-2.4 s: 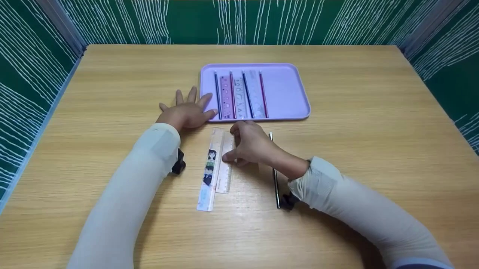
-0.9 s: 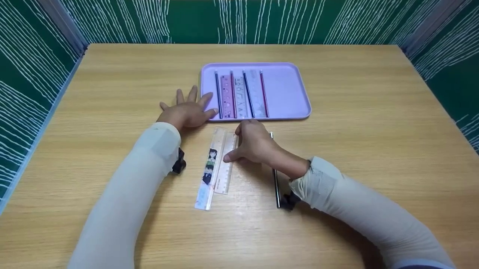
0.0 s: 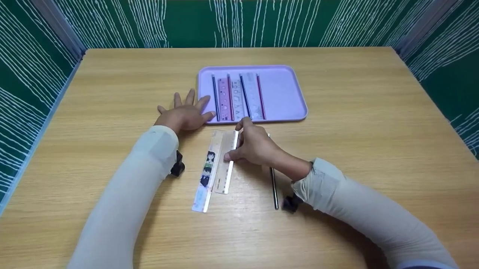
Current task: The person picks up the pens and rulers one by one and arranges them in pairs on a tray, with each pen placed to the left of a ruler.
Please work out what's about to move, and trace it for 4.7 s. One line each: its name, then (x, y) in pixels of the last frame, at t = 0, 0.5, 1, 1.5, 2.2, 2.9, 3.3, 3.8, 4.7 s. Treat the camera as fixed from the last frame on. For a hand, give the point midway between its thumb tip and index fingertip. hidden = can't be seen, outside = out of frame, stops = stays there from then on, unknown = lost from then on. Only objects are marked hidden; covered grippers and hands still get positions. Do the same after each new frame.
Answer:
small clear ruler: (225, 161) (235, 159) (238, 153) (241, 150) (249, 144) (262, 133) (267, 124) (273, 114) (274, 100)
right hand: (240, 143) (243, 138) (246, 137) (249, 139) (256, 131) (269, 121) (276, 114) (283, 106) (285, 93)

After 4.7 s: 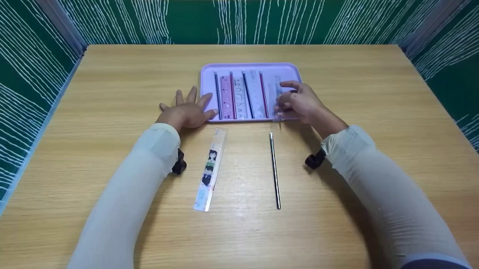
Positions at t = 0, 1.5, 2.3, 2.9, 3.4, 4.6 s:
dark striped pencil: (275, 170) (275, 170) (275, 170) (275, 170) (275, 170) (286, 164)
right hand: (289, 91) (285, 94) (288, 95) (284, 127) (282, 145) (291, 147)

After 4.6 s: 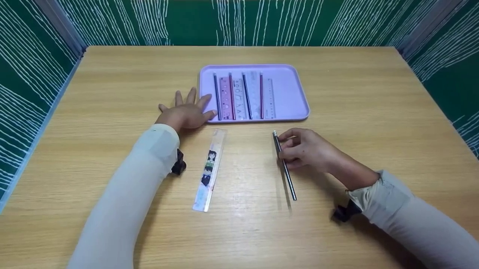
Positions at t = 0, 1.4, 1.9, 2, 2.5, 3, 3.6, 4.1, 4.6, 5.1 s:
dark striped pencil: (284, 164) (288, 133) (289, 124) (289, 122) (288, 112) (286, 103) (285, 97) (284, 95) (282, 92) (278, 94)
right hand: (289, 148) (294, 126) (295, 117) (295, 115) (295, 105) (293, 96) (292, 91) (293, 87) (292, 84) (288, 88)

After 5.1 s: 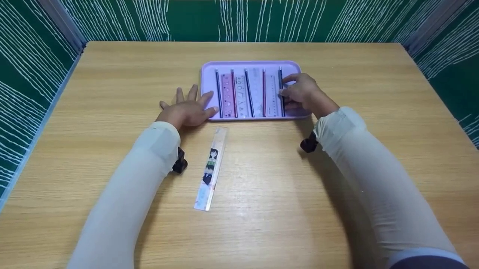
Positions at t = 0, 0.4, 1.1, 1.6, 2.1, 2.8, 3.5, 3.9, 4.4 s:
cartoon character ruler: (211, 167) (211, 167) (211, 167) (211, 167) (211, 167) (211, 167) (216, 171) (223, 161) (233, 152)
right hand: (291, 85) (291, 86) (293, 85) (277, 90) (250, 117) (231, 137) (236, 144) (242, 133) (250, 126)

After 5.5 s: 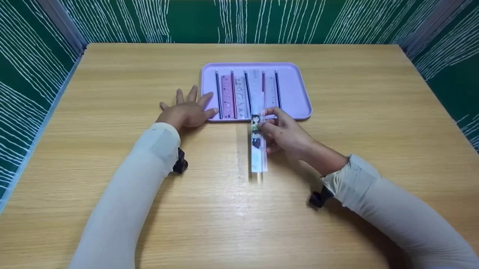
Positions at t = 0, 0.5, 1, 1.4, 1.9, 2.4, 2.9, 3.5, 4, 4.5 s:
cartoon character ruler: (258, 132) (270, 124) (280, 116) (290, 107) (296, 97) (295, 90) (293, 87) (287, 92) stops
right hand: (268, 120) (279, 118) (289, 110) (300, 101) (308, 89) (307, 81) (304, 79) (299, 88) (296, 91) (296, 92)

